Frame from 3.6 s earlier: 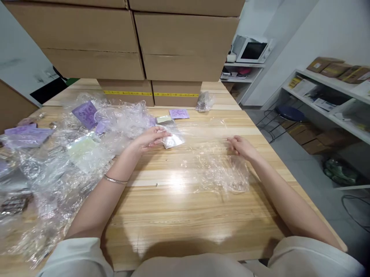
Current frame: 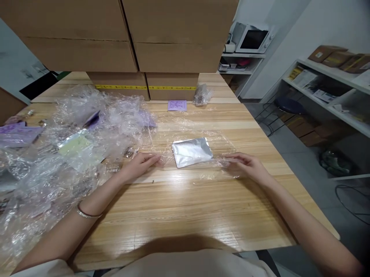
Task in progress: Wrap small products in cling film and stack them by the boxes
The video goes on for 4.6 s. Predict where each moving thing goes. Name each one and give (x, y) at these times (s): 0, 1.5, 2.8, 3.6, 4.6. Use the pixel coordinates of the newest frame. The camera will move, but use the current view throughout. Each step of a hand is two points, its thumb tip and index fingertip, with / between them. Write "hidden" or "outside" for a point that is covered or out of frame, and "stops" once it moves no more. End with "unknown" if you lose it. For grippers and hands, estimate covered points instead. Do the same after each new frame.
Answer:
silver foil pouch: (192, 152) (192, 149) (193, 161) (195, 149) (196, 146)
clear cling film sheet: (194, 150) (191, 144) (198, 153) (194, 147) (208, 143)
left hand: (161, 157)/(163, 166) (155, 149)/(160, 150) (167, 162)/(181, 156) (164, 142)/(165, 132) (194, 164)/(193, 148)
right hand: (230, 160)/(225, 158) (226, 152)/(217, 151) (215, 176)/(204, 156) (219, 139)/(220, 126) (209, 171)/(220, 160)

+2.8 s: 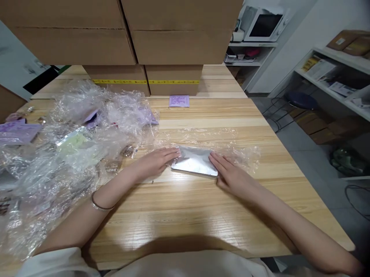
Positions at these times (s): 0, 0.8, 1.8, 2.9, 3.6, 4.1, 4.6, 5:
silver foil pouch: (194, 162) (197, 148) (198, 146) (196, 147) (208, 98) (204, 93) stops
clear cling film sheet: (199, 155) (196, 149) (211, 144) (195, 145) (208, 97) (204, 93) stops
clear cling film sheet: hidden hidden hidden (133, 117) (133, 117) (132, 113) (181, 131) (192, 147)
left hand: (168, 162)/(182, 155) (164, 141)/(165, 131) (196, 165)/(195, 147) (189, 155)/(195, 145) (172, 139)/(175, 136) (140, 127)/(143, 117) (189, 153)/(187, 152) (178, 143)/(180, 151)
right hand: (217, 177)/(206, 156) (223, 138)/(225, 124) (212, 172)/(223, 160) (199, 163)/(194, 142) (215, 95)/(214, 99) (202, 114)/(210, 99) (200, 114)/(186, 130) (213, 144)/(216, 147)

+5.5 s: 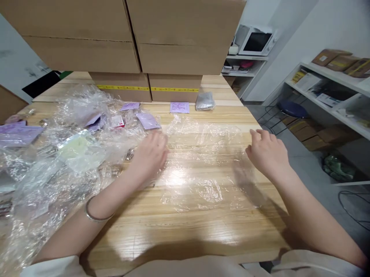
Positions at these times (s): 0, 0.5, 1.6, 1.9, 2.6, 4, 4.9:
clear cling film sheet: (205, 163) (195, 173) (189, 169) (189, 170) (194, 170) (196, 148) (194, 145)
purple sachet: (179, 108) (179, 108) (179, 108) (182, 118) (194, 157) (196, 158) (195, 153)
purple sachet: (148, 120) (148, 120) hidden hidden (195, 155) (196, 158) (195, 152)
left hand: (170, 151)/(167, 138) (193, 190)/(193, 163) (193, 189)/(193, 163) (193, 189)/(193, 163) (186, 188)/(180, 161) (165, 143)/(166, 133) (162, 156)/(173, 151)
right hand: (249, 143)/(248, 132) (168, 121)/(163, 119) unknown

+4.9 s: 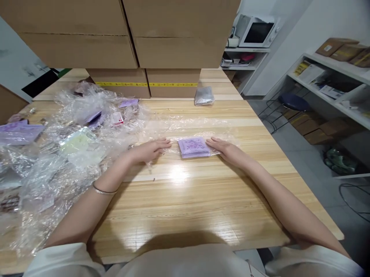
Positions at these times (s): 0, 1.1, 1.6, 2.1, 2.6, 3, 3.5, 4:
clear cling film sheet: (194, 140) (199, 151) (199, 151) (214, 148) (208, 147) (193, 144) (201, 143) (205, 93)
purple sachet: (194, 148) (195, 154) (194, 152) (199, 151) (198, 152) (194, 150) (201, 144) (205, 93)
purple sachet: (194, 146) (195, 154) (195, 151) (199, 151) (198, 152) (194, 150) (201, 144) (205, 93)
left hand: (162, 151)/(173, 146) (178, 159)/(177, 152) (184, 164)/(170, 160) (207, 169)/(205, 150) (200, 166)/(204, 153) (197, 165)/(202, 160) (188, 146)/(191, 137) (178, 137)/(179, 131)
right hand: (216, 151)/(205, 142) (206, 165)/(200, 146) (195, 164)/(190, 147) (209, 178)/(207, 176) (215, 149)/(209, 132) (196, 167)/(189, 152) (209, 151)/(205, 147) (208, 89)/(213, 88)

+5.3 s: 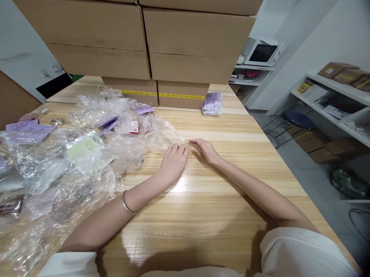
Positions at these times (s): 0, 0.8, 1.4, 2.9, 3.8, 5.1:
clear cling film sheet: (159, 137) (185, 141) (204, 149) (217, 152) (183, 154) (200, 170)
small dark red candy packet: hidden hidden (177, 151) hidden hidden (262, 191)
left hand: (184, 155)/(186, 155) (176, 144)/(175, 134) (172, 147)/(163, 139) (174, 160)/(180, 155) (186, 151)/(176, 151) (130, 158)/(128, 148)
right hand: (197, 138)/(189, 141) (218, 121)/(214, 123) (229, 150)/(226, 154) (242, 138)/(241, 141) (188, 160)/(183, 145) (249, 193)/(243, 181)

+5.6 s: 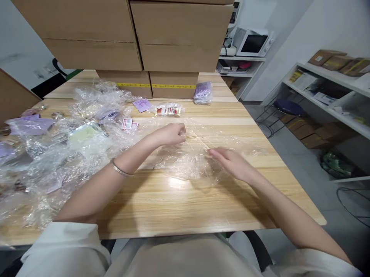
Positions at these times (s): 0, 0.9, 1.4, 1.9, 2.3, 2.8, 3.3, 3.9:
clear cling film sheet: (197, 150) (195, 156) (194, 154) (190, 158) (185, 150) (185, 153) stops
small dark red candy packet: (224, 156) (190, 150) (190, 150) (191, 146) (188, 143) (194, 149) (193, 154) (191, 150)
left hand: (182, 140)/(185, 134) (172, 153)/(171, 156) (161, 149)/(159, 155) (163, 133)/(160, 134) (159, 125)/(156, 119) (182, 154)/(182, 145) (176, 156)/(181, 151) (183, 159)/(178, 153)
right hand: (210, 152)/(208, 156) (235, 179)/(235, 191) (248, 146)/(238, 153) (191, 150)/(190, 142) (201, 150)/(192, 148) (197, 155)/(190, 149) (187, 159)/(194, 153) (192, 156)/(192, 146)

